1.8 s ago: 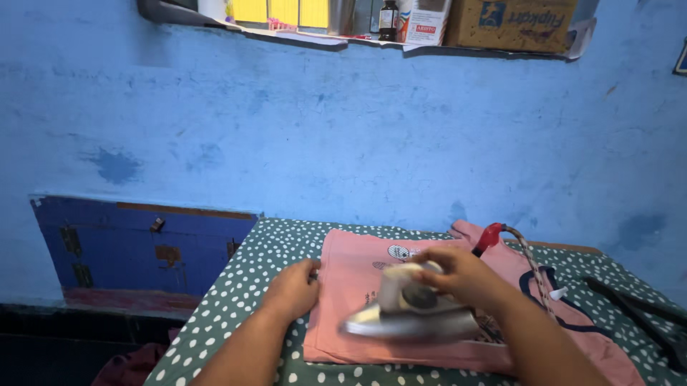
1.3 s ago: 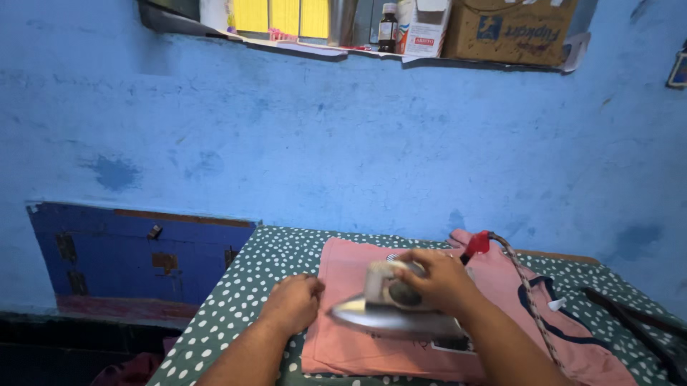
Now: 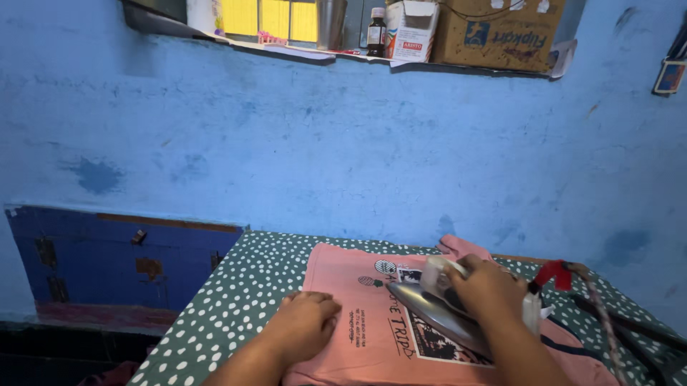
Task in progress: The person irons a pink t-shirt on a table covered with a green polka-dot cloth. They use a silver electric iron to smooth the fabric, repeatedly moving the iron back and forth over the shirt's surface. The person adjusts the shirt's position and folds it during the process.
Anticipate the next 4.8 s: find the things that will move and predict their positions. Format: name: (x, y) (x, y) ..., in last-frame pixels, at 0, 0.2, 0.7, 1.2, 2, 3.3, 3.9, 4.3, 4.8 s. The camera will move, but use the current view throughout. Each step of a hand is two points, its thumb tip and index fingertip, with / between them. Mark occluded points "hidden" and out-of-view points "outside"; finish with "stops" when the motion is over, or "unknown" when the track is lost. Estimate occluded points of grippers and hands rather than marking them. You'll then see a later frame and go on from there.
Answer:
silver electric iron: (464, 308) (455, 319) (447, 322) (438, 281) (540, 355) (525, 317) (495, 311) (520, 297) (516, 318)
pink t-shirt: (435, 320) (434, 323) (429, 321) (427, 316) (430, 325) (429, 319) (424, 315) stops
left hand: (330, 320)/(336, 309) (331, 323)/(335, 313) (330, 317)/(331, 308) (328, 316)/(328, 309) (326, 314)/(330, 303) (326, 314)/(327, 304) stops
right hand: (447, 271)/(463, 266) (446, 283)/(456, 273) (440, 285)/(443, 277) (429, 248)/(435, 245) (527, 313)/(530, 304) (539, 292)/(534, 273) (504, 286)/(496, 262) (528, 267)/(524, 254) (516, 287)/(511, 277)

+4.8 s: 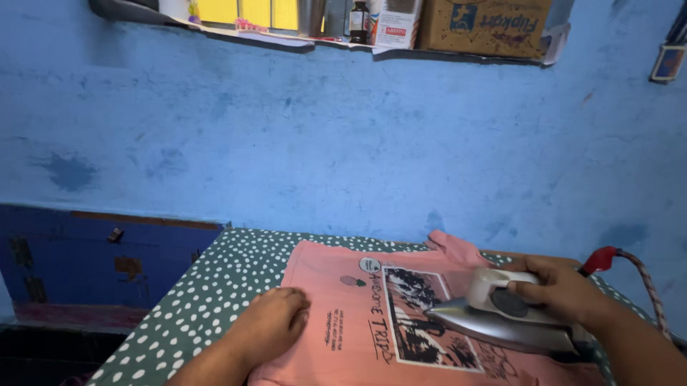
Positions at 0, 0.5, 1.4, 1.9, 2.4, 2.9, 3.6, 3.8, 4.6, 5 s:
silver electric iron: (510, 318) (530, 286) (546, 316) (671, 306) outside (682, 333) outside stops
pink t-shirt: (410, 315) (417, 313) (417, 314) (420, 320) (423, 317) (419, 318) (422, 322) (422, 321) (379, 319) (385, 322)
right hand: (511, 285)/(506, 274) (521, 263)/(526, 254) (515, 288)/(507, 263) (674, 274)/(674, 241) (678, 318)/outside (662, 318)/outside (573, 364)/(590, 357) (572, 374)/(586, 352) (442, 290)/(445, 284) (445, 291)/(456, 288)

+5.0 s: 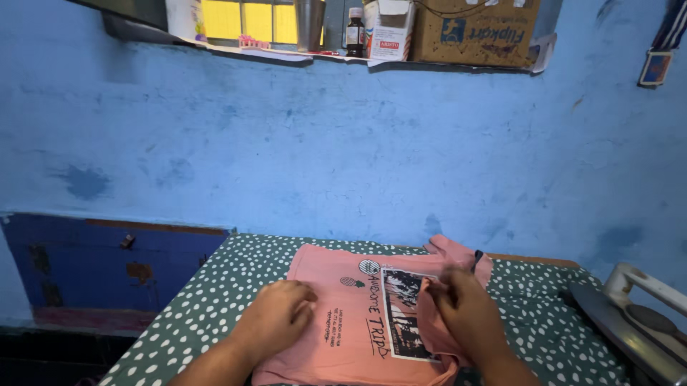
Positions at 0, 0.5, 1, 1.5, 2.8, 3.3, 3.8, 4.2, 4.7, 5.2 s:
pink t-shirt: (376, 316) (412, 297) (408, 293) (444, 255) (421, 303) (405, 313) (395, 319) (405, 321) (398, 284) (392, 298)
left hand: (307, 308)/(312, 299) (279, 326)/(297, 320) (294, 300)/(301, 286) (301, 226)/(308, 215) (280, 285)/(294, 281) (293, 311)/(293, 298) (286, 288)/(281, 271) (293, 297)/(303, 271) (300, 271)/(292, 239) (293, 285)/(297, 265)
right hand: (432, 288)/(444, 285) (536, 289)/(535, 283) (523, 299)/(526, 303) (574, 281)/(558, 256) (526, 286)/(539, 275) (515, 299)/(516, 295) (486, 279)/(495, 270) (447, 265)/(443, 267) (452, 241)/(472, 225) (431, 297)/(431, 271)

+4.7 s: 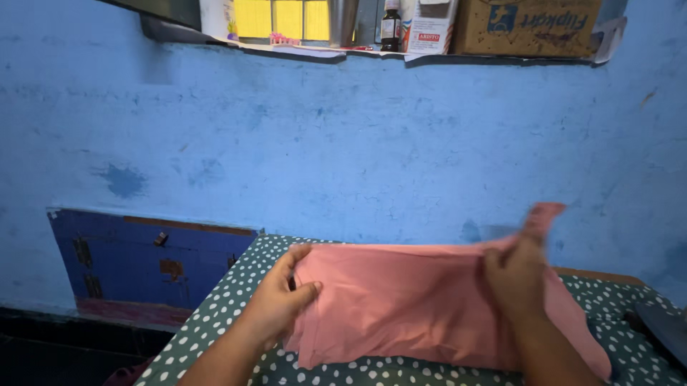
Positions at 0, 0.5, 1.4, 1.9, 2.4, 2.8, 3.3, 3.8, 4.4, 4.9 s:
pink t-shirt: (429, 302) (422, 317) (430, 320) (429, 320) (430, 319) (425, 321) (427, 304) (406, 306) (382, 305) (381, 304)
left hand: (321, 284)/(313, 247) (312, 298)/(318, 275) (294, 332)/(305, 320) (289, 327)/(295, 319) (285, 318)/(298, 301) (292, 334)/(302, 323) (275, 288)/(286, 281) (247, 277)/(254, 270) (249, 278)/(256, 273) (251, 278)/(259, 273)
right hand: (492, 254)/(517, 236) (466, 316)/(467, 287) (546, 325)/(572, 329) (554, 337)/(577, 316) (557, 309)/(584, 297) (542, 344)/(556, 324) (555, 290)/(573, 283) (539, 318)/(531, 297) (464, 354)/(433, 317) (489, 364)/(476, 318)

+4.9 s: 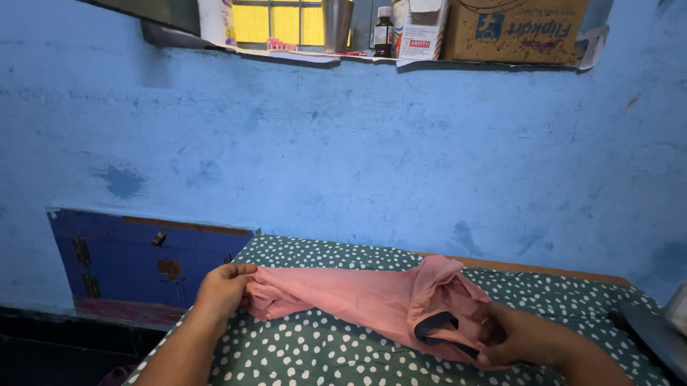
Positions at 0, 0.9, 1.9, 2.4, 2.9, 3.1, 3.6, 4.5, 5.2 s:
pink t-shirt: (376, 301) (390, 294) (447, 255) (473, 284) (469, 231) (488, 221) (443, 341) (441, 342) (432, 336)
left hand: (250, 275)/(259, 271) (257, 277)/(264, 273) (273, 195)/(282, 171) (257, 205)/(277, 177) (299, 191)/(308, 175) (299, 210)/(307, 199) (310, 305)/(304, 292) (302, 352)/(298, 293) (301, 294)/(304, 280)
right hand: (480, 359)/(468, 316) (498, 288)/(479, 292) (587, 224)/(554, 199) (665, 243)/(627, 229) (604, 201)/(601, 179) (638, 212)/(618, 194) (520, 321)/(523, 309) (468, 340)/(494, 314) (422, 350)/(424, 334)

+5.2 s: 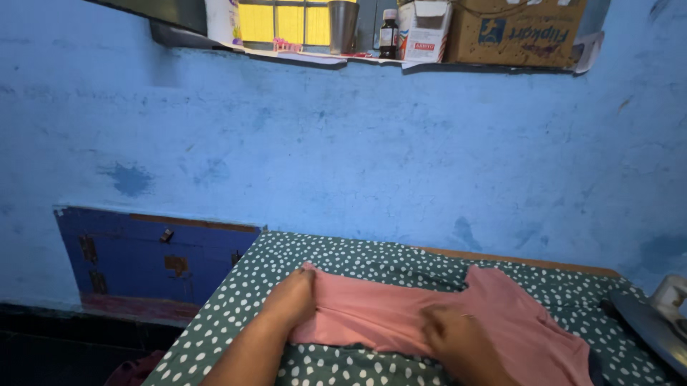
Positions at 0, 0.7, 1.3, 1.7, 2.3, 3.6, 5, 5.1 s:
silver electric iron: (655, 322) (655, 322) (655, 322) (655, 322) outside (438, 317) (393, 314) (383, 320)
pink t-shirt: (429, 320) (439, 329) (432, 325) (436, 326) (443, 330) (424, 325) (442, 324) (440, 322)
left hand: (306, 283)/(309, 270) (324, 357)/(330, 351) (381, 352)/(361, 297) (356, 316)/(339, 294) (335, 306)/(332, 296) (332, 290)/(330, 288) (311, 263)/(307, 273) (309, 264)/(306, 273)
right hand: (420, 333)/(421, 319) (440, 313)/(453, 298) (407, 345)/(420, 306) (459, 371)/(471, 326) (667, 277)/(674, 255) (454, 291)/(455, 280) (396, 272)/(411, 260) (394, 278)/(403, 264)

